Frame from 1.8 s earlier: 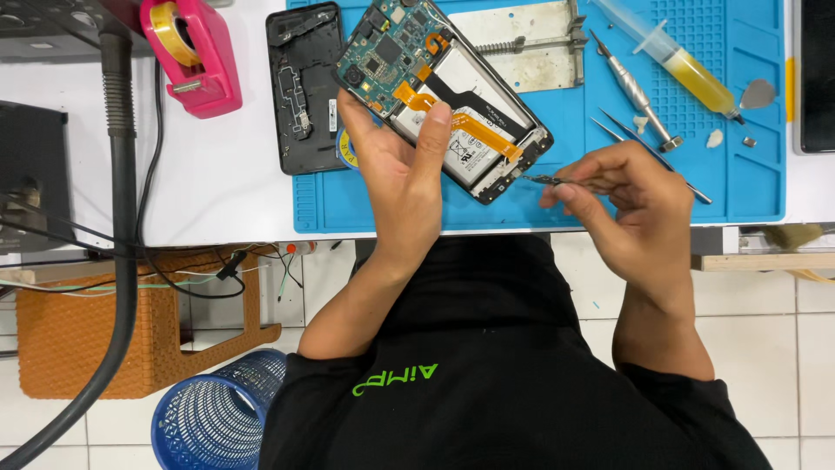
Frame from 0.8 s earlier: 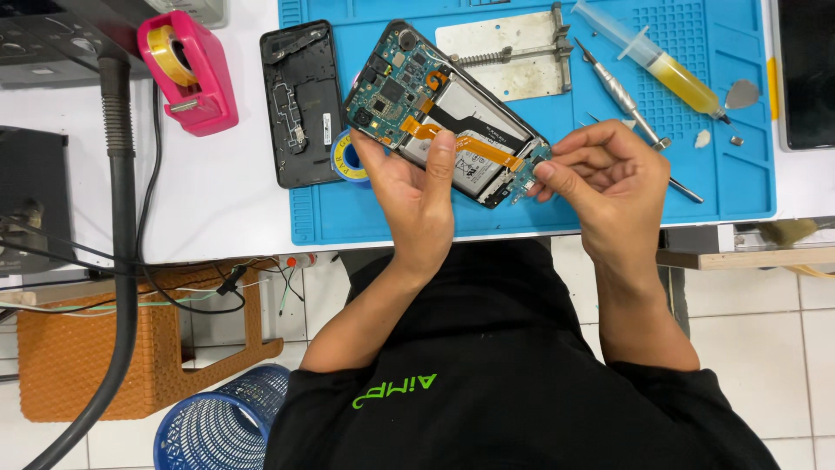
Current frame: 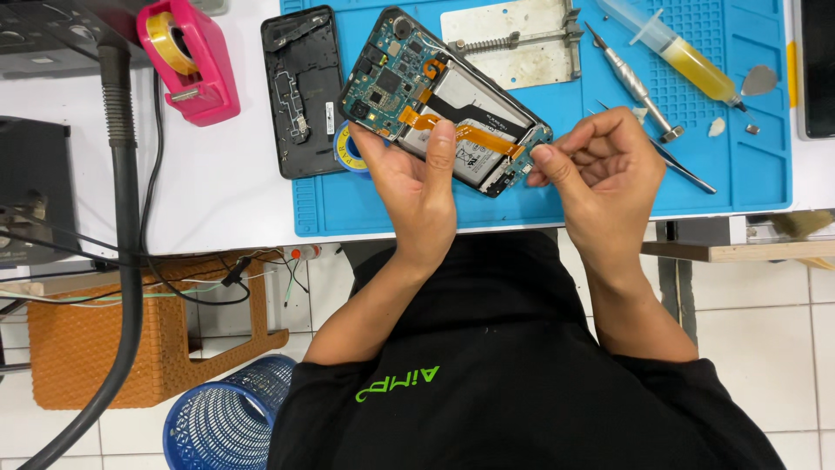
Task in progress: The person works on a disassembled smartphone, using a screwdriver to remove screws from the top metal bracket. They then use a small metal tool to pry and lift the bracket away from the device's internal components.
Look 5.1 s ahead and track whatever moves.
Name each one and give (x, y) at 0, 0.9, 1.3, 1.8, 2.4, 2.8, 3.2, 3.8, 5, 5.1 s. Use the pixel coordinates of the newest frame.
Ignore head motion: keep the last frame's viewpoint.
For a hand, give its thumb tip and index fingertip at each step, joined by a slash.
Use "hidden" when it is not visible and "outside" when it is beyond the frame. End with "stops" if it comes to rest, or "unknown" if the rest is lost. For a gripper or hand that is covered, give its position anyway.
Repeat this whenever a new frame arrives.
disassembled smartphone: (444, 103) (447, 106) (447, 107) (448, 106) (448, 106) (447, 107) (445, 107) (554, 146) (543, 215) (543, 218)
small teal charging circuit board: (528, 153) (528, 155) (528, 155) (526, 153) (528, 154) (530, 154) (529, 152) (649, 102) (547, 155) (546, 159)
left hand: (442, 124)/(375, 82) (446, 128)/(380, 82) (449, 128)/(382, 81) (446, 127)/(380, 82) (443, 127)/(380, 79) (442, 129)/(379, 84) (439, 127)/(379, 85) (452, 144)/(474, 104) (533, 176)/(535, 157) (528, 173)/(534, 162)
right hand: (531, 143)/(568, 150) (532, 146)/(569, 155) (534, 147)/(572, 155) (532, 148)/(563, 162) (525, 151)/(572, 117) (521, 154)/(541, 123) (528, 154)/(535, 123) (659, 98)/(652, 92) (583, 147)/(581, 148) (582, 151)/(578, 153)

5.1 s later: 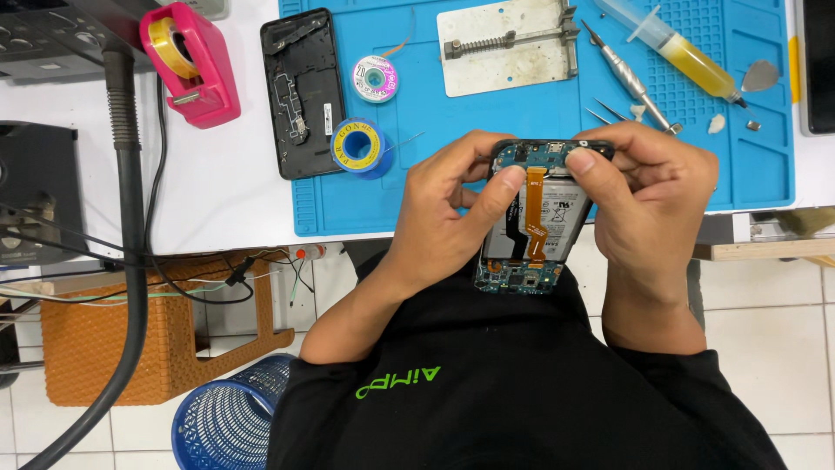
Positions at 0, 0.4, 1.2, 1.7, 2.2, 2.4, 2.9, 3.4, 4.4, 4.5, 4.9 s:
small teal charging circuit board: (538, 157) (537, 160) (543, 177) (544, 189) (543, 192) (543, 194) (539, 185) (539, 178) (537, 186) (536, 186) (526, 179)
left hand: (517, 170)/(525, 160) (515, 177)/(520, 166) (518, 196)/(525, 174) (521, 206)/(527, 181) (519, 209)/(529, 187) (521, 209)/(531, 187) (515, 200)/(522, 177) (515, 195)/(525, 173) (525, 195)/(524, 182) (523, 194)/(523, 184) (524, 187)/(515, 175)
right hand: (574, 148)/(571, 150) (559, 175)/(570, 148) (554, 193)/(567, 169) (551, 206)/(567, 183) (551, 210)/(565, 195) (551, 212)/(567, 197) (547, 199)/(557, 186) (550, 190)/(560, 183) (541, 195)/(553, 184) (542, 196)/(553, 183) (535, 204)/(545, 180)

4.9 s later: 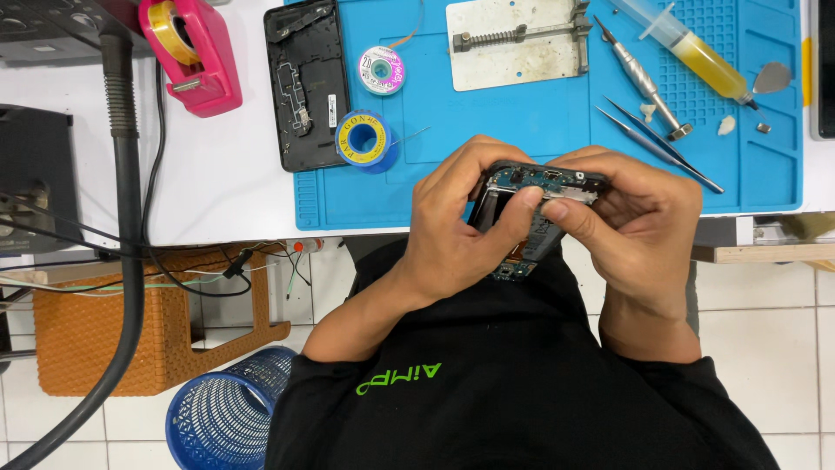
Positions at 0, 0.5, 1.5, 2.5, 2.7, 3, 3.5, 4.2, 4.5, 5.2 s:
disassembled smartphone: (532, 219) (530, 219) (549, 230) (530, 226) (530, 227) (521, 232) (479, 228) (423, 260) (422, 258) (412, 209)
small teal charging circuit board: (536, 179) (546, 181) (554, 208) (543, 181) (540, 184) (528, 184) (477, 161) (445, 200) (446, 198) (387, 130)
blue solder spool with yellow label: (365, 141) (365, 141) (365, 141) (365, 141) (365, 141) (365, 141) (365, 141) (361, 142) (374, 124) hidden
left hand: (535, 186)/(526, 174) (500, 183)/(534, 170) (504, 205)/(532, 178) (510, 182)/(522, 176) (510, 185)/(523, 178) (517, 190)/(513, 196) (467, 199)/(470, 182) (437, 222)/(417, 227) (432, 226)/(432, 214) (387, 173)/(405, 145)
right hand: (544, 204)/(555, 180) (559, 196)/(565, 180) (562, 219)/(573, 201) (552, 199)/(561, 173) (559, 184)/(561, 179) (548, 178)/(553, 180) (505, 154)/(504, 153) (354, 167)/(322, 121) (367, 144)/(334, 108) unknown

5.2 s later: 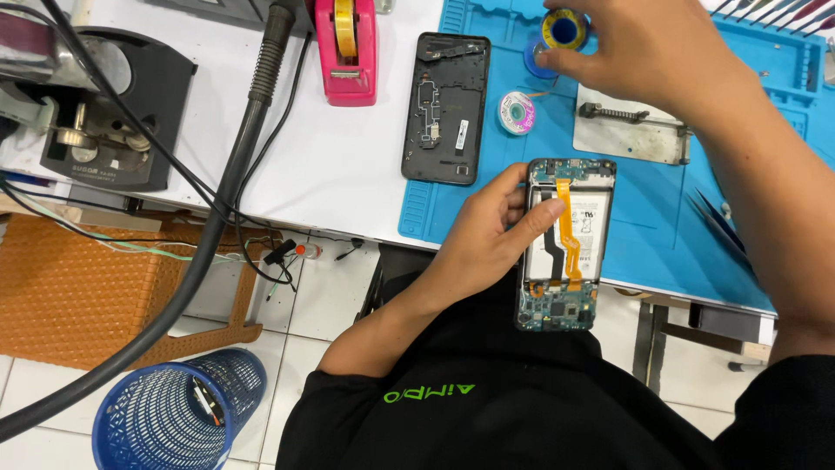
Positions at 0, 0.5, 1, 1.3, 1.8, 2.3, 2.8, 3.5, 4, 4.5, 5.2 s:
disassembled smartphone: (564, 244) (557, 255) (554, 257) (555, 258) (558, 256) (560, 246) (593, 250) (594, 253) (594, 251) (597, 252) (586, 259)
small teal charging circuit board: (562, 170) (564, 184) (565, 187) (567, 189) (569, 185) (560, 173) (602, 181) hidden hidden hidden hidden
black phone bracket cover: (429, 112) (429, 112) (430, 118) (422, 115) (439, 44) (607, 98) (658, 177) (616, 189) (618, 190) (612, 198) (602, 205)
left hand: (558, 207)/(566, 186) (559, 214)/(561, 204) (557, 217)/(560, 209) (559, 217)/(559, 211) (562, 215)/(564, 206) (557, 202)/(566, 182) (601, 207)/(611, 186) (608, 205)/(617, 187) (610, 197)/(618, 185) (598, 189)/(611, 202) (600, 193)/(607, 210)

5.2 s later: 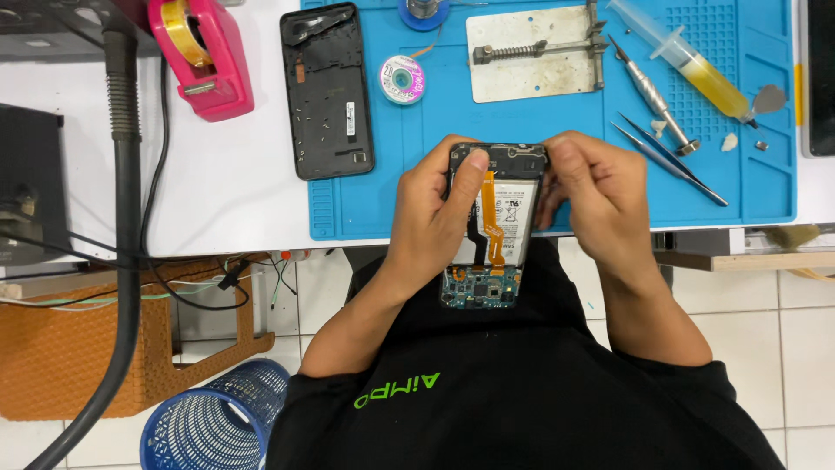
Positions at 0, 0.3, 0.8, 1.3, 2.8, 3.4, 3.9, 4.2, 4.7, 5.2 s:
disassembled smartphone: (492, 225) (494, 231) (484, 251) (466, 263) (476, 254) (488, 200) (493, 195) (496, 196) (519, 177) (509, 183)
black phone bracket cover: (500, 161) (507, 167) (511, 199) (499, 218) (495, 184) (490, 124) (498, 115) (502, 119) (524, 97) (509, 111)
silver precision screwdriver: (651, 97) (651, 87) (513, 104) (356, 113) (519, 125) (654, 116) (549, 35) outside outside outside
metal circuit board holder with spring: (535, 54) (535, 54) (535, 54) (535, 54) (535, 54) (535, 54) (531, 49) (558, 17) outside outside
left hand: (479, 154)/(498, 168) (491, 160)/(493, 183) (497, 190)/(498, 208) (486, 210)/(492, 220) (473, 180)/(479, 136) (478, 133)/(503, 133) (498, 151)/(484, 75) (502, 153)/(495, 75) (528, 136)/(498, 59) (517, 146)/(470, 75)
right hand: (557, 141)/(529, 171) (655, 96)/(675, 83) (524, 117)/(515, 95) (364, 122)/(349, 103) (532, 134)/(511, 126) (658, 124)/(642, 101) (551, 49)/(546, 29) (573, 15)/(567, 3) outside outside

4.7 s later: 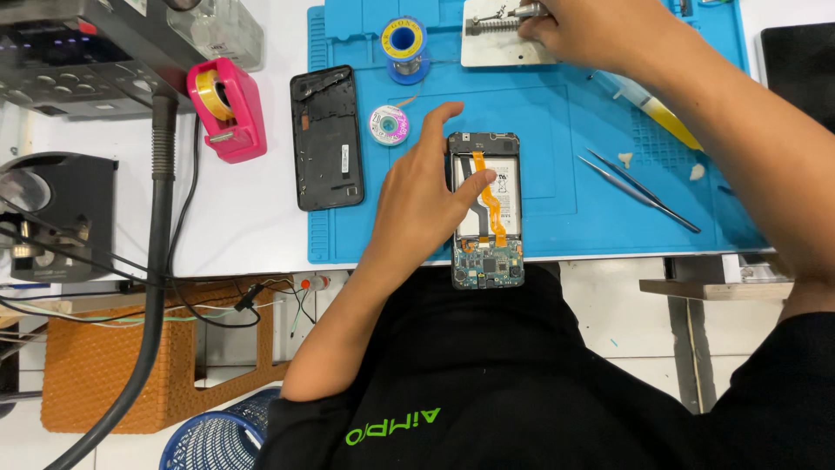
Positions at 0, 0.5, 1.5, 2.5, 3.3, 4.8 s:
disassembled smartphone: (485, 210) (481, 216) (460, 219) (460, 219) (460, 219) (479, 217)
black phone bracket cover: (484, 142) (477, 154) (457, 161) (457, 161) (457, 161) (489, 155)
silver precision screwdriver: (534, 10) (535, 58) (537, 186) (524, 191) (564, 174) (545, 118)
metal circuit board holder with spring: (522, 29) (508, 52) (452, 94) (452, 94) (452, 94) hidden
left hand: (490, 175)/(461, 112) (487, 183)/(441, 125) (463, 195)/(461, 188) (445, 184)/(450, 190) (463, 192)/(452, 148) (471, 193)/(483, 152)
right hand: (531, 29)/(528, 12) (584, 48)/(616, 55) (517, 202)/(516, 175) (520, 203)/(512, 181) (541, 193)/(564, 156) (535, 112)/(580, 112)

